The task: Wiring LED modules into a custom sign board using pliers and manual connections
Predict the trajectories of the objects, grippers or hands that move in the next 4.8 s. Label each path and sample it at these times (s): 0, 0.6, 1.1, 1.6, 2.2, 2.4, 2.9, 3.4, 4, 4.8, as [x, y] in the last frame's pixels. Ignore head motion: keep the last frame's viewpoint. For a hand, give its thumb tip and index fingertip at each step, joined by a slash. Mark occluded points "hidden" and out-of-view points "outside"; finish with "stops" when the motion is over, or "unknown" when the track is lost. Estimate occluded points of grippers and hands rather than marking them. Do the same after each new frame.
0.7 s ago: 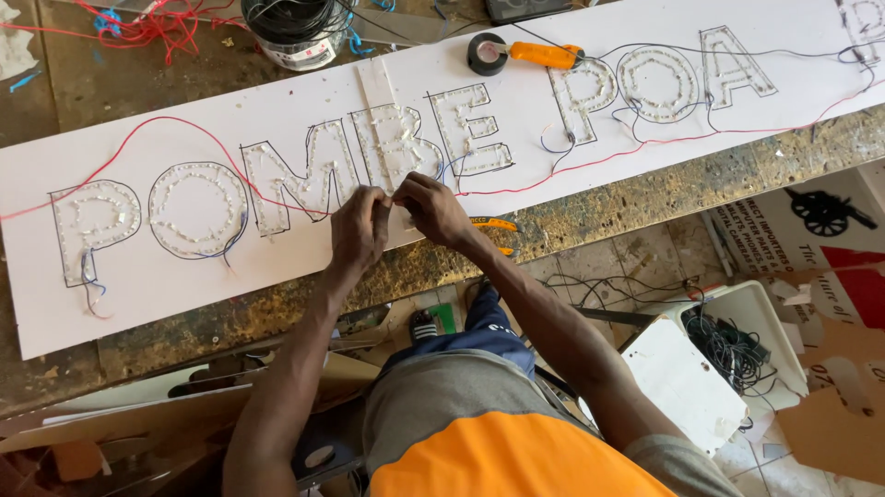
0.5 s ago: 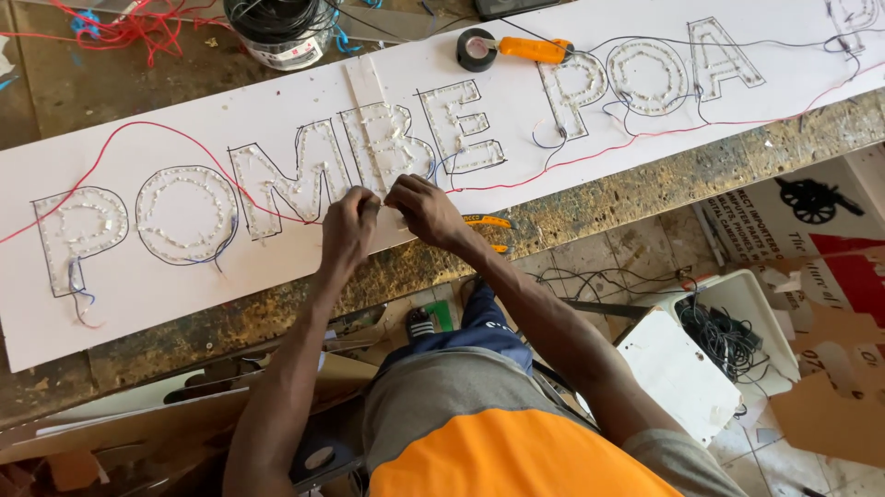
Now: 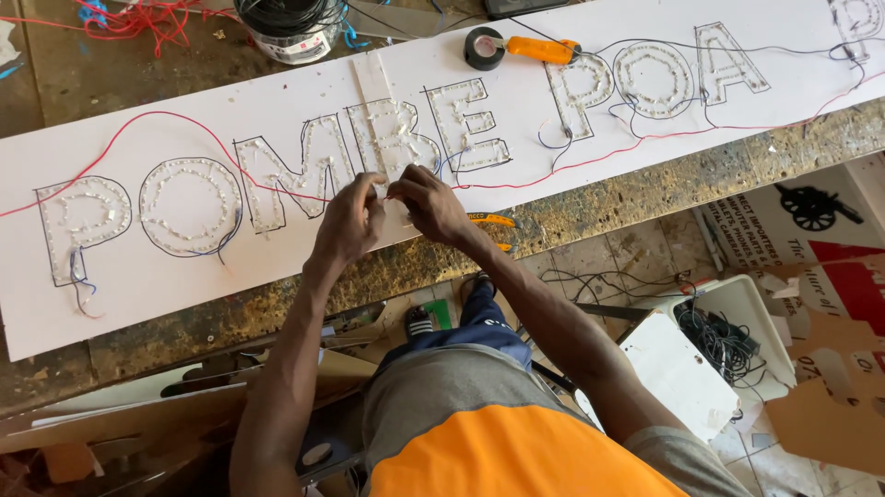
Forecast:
long red wire: [383, 197] [398, 202] [388, 194] [397, 188] [393, 189] [397, 185] [393, 188] [399, 184] stops
left hand: [381, 205]/[387, 186] [390, 204]/[394, 202] [385, 191]/[385, 198] [395, 190]/[393, 189] [389, 196]/[390, 190] [392, 188]/[395, 184] [392, 185]/[390, 184] [395, 181]/[399, 179] [395, 196]/[400, 196] [396, 184]/[385, 176]
right hand: [395, 193]/[391, 197] [397, 196]/[396, 197] [392, 196]/[393, 198] [400, 187]/[398, 186] [403, 185]/[399, 185] [400, 183]/[398, 183] [400, 187]/[398, 188] [402, 180]/[400, 179] stops

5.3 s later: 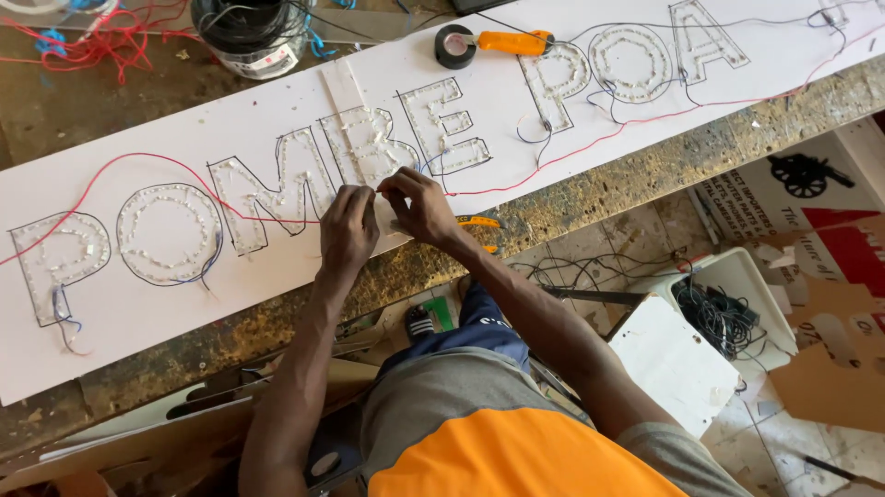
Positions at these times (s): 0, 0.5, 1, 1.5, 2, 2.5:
long red wire: [376, 192] [372, 196] [374, 200] [365, 203] [355, 222] [324, 226]
orange-handled pliers: [473, 225] [473, 225] [473, 225] [473, 225] [473, 225] [430, 234]
left hand: [372, 195]/[374, 196] [369, 198]/[368, 198] [373, 204]/[376, 213] [357, 210]/[362, 199] [331, 217]/[338, 200] [269, 223]/[266, 216]
right hand: [382, 192]/[378, 192] [377, 194]/[378, 197] [380, 194]/[381, 201] [375, 205]/[368, 196] [401, 218]/[395, 211] [441, 251]/[423, 222]

